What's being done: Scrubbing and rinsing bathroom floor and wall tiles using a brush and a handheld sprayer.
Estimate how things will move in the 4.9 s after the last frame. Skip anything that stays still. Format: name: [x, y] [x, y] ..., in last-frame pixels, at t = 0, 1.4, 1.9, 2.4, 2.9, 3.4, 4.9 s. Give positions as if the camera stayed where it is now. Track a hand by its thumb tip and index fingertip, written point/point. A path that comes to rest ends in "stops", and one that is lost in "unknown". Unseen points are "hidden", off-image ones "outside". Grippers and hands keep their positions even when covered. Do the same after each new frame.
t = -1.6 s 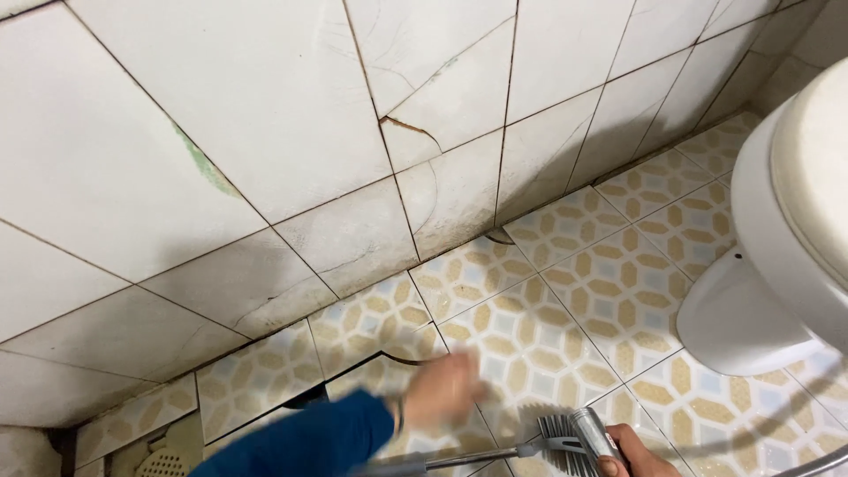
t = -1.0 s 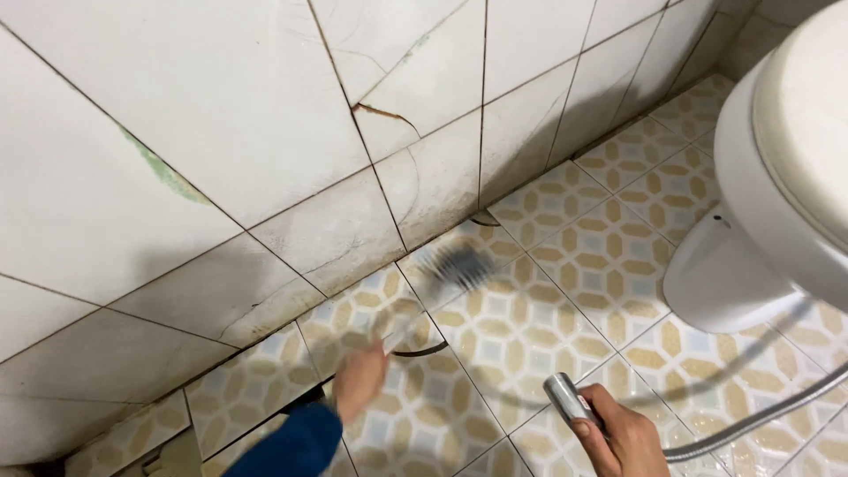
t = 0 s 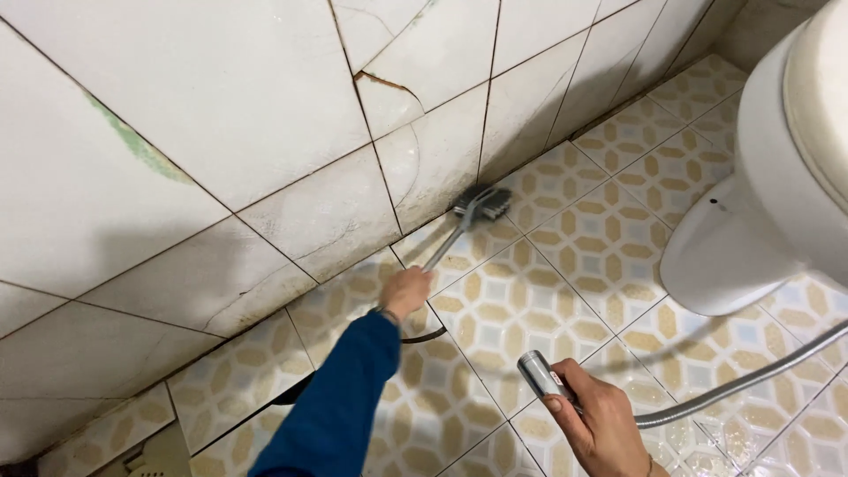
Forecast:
gray long-handled scrub brush: [439, 253] [398, 292] [359, 305] [474, 276] [513, 328] [464, 280] [434, 274]
chrome handheld sprayer with hose: [546, 380] [574, 392] [575, 395] [526, 380] [553, 371] [585, 363] [645, 342]
left hand: [425, 276]/[418, 294] [388, 319]/[385, 346] [347, 327]/[345, 338] [471, 287]/[461, 316] [492, 342]/[490, 355] [452, 291]/[442, 312] [431, 291]/[429, 314]
right hand: [550, 396]/[553, 389] [579, 404]/[573, 397] [583, 406]/[578, 403] [523, 398]/[534, 390] [552, 379]/[564, 387] [597, 373]/[592, 384] [686, 357]/[648, 381]

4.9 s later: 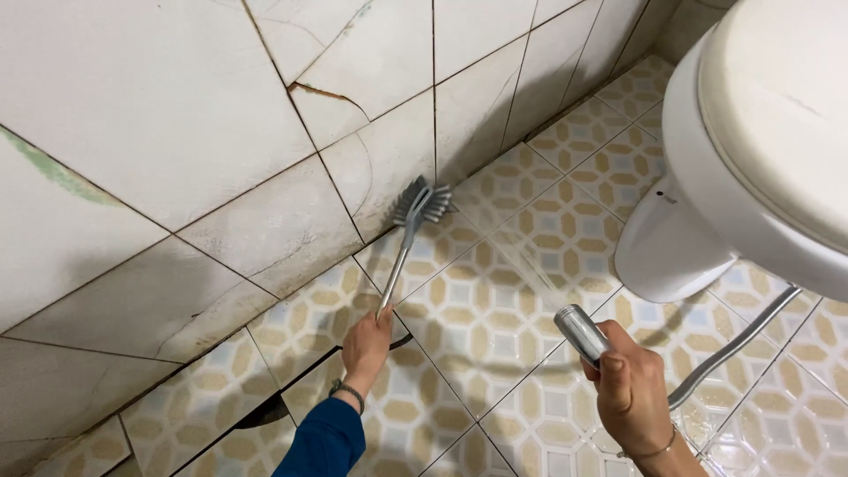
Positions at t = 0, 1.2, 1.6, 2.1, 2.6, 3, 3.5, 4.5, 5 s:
gray long-handled scrub brush: [391, 284] [382, 321] [460, 271] [435, 269] [440, 268] [538, 401] [509, 457] [487, 371] [388, 370]
chrome handheld sprayer with hose: [587, 339] [590, 378] [564, 387] [579, 389] [580, 385] [608, 384] [637, 405] [633, 451] [575, 396]
left hand: [391, 300]/[392, 324] [383, 348]/[396, 369] [463, 278]/[467, 309] [437, 275]/[434, 308] [441, 272]/[443, 310] [501, 416]/[510, 421] [482, 475]/[479, 474] [474, 406]/[461, 417] [391, 417]/[393, 393]
right hand: [621, 352]/[594, 376] [618, 400]/[586, 399] [577, 404]/[569, 398] [592, 401]/[587, 406] [595, 400]/[588, 403] [630, 401]/[610, 409] [659, 412]/[639, 435] [641, 456]/[642, 468] [584, 398]/[589, 412]

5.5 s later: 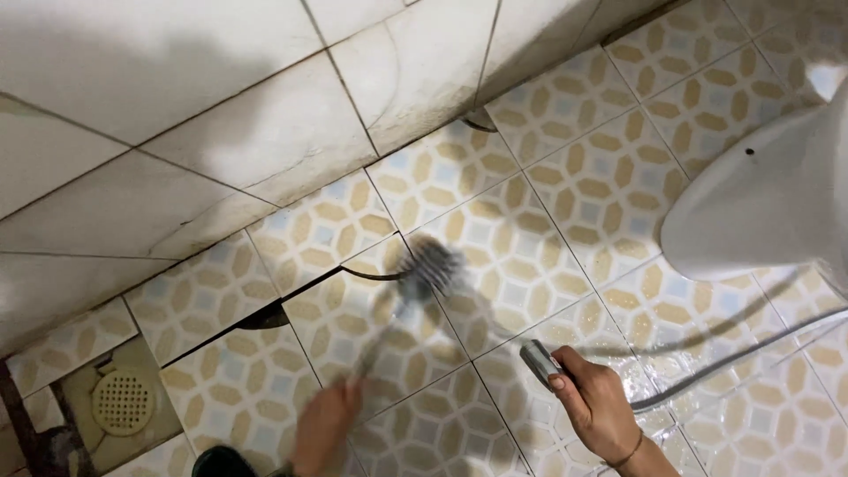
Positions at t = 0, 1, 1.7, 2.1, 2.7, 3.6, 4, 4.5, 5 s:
gray long-handled scrub brush: [372, 351] [217, 319] [179, 350] [264, 298] [186, 350] [297, 350] [316, 335] [309, 342] [275, 358]
chrome handheld sprayer with hose: [545, 366] [485, 370] [430, 390] [426, 387] [432, 384] [438, 418] [433, 435] [436, 428] [442, 426]
left hand: [365, 385]/[351, 399] [216, 350]/[220, 343] [172, 392]/[181, 358] [258, 314]/[255, 335] [183, 366]/[187, 386] [296, 382]/[298, 371] [309, 354]/[345, 378] [330, 379]/[317, 341] [281, 358]/[321, 395]
right hand: [554, 376]/[552, 378] [491, 384]/[499, 374] [430, 405]/[450, 388] [427, 407]/[451, 395] [432, 399]/[455, 391] [439, 433]/[457, 419] [436, 447]/[453, 436] [439, 442]/[458, 433] [444, 439]/[463, 432]

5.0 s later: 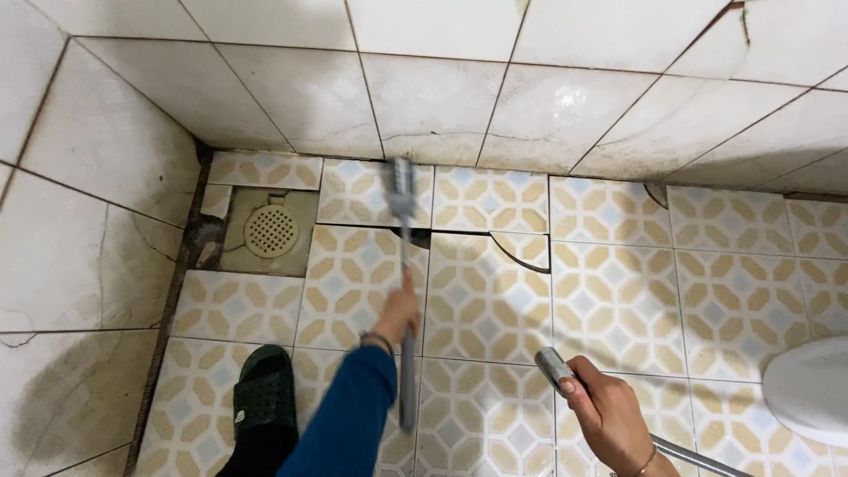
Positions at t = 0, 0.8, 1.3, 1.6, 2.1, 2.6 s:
gray long-handled scrub brush: [405, 265] [461, 277] [421, 265] [540, 293] [507, 261] [497, 242]
chrome handheld sprayer with hose: [559, 374] [592, 379] [605, 376] [593, 379] [594, 385] [610, 388]
left hand: [410, 268]/[420, 315] [468, 287]/[473, 329] [430, 312]/[430, 289] [532, 299]/[519, 339] [503, 269]/[487, 297] [493, 252]/[468, 283]
right hand: [564, 379]/[569, 390] [599, 385]/[600, 397] [614, 384]/[609, 395] [603, 386]/[603, 398] [602, 393]/[602, 404] [617, 395]/[617, 409]

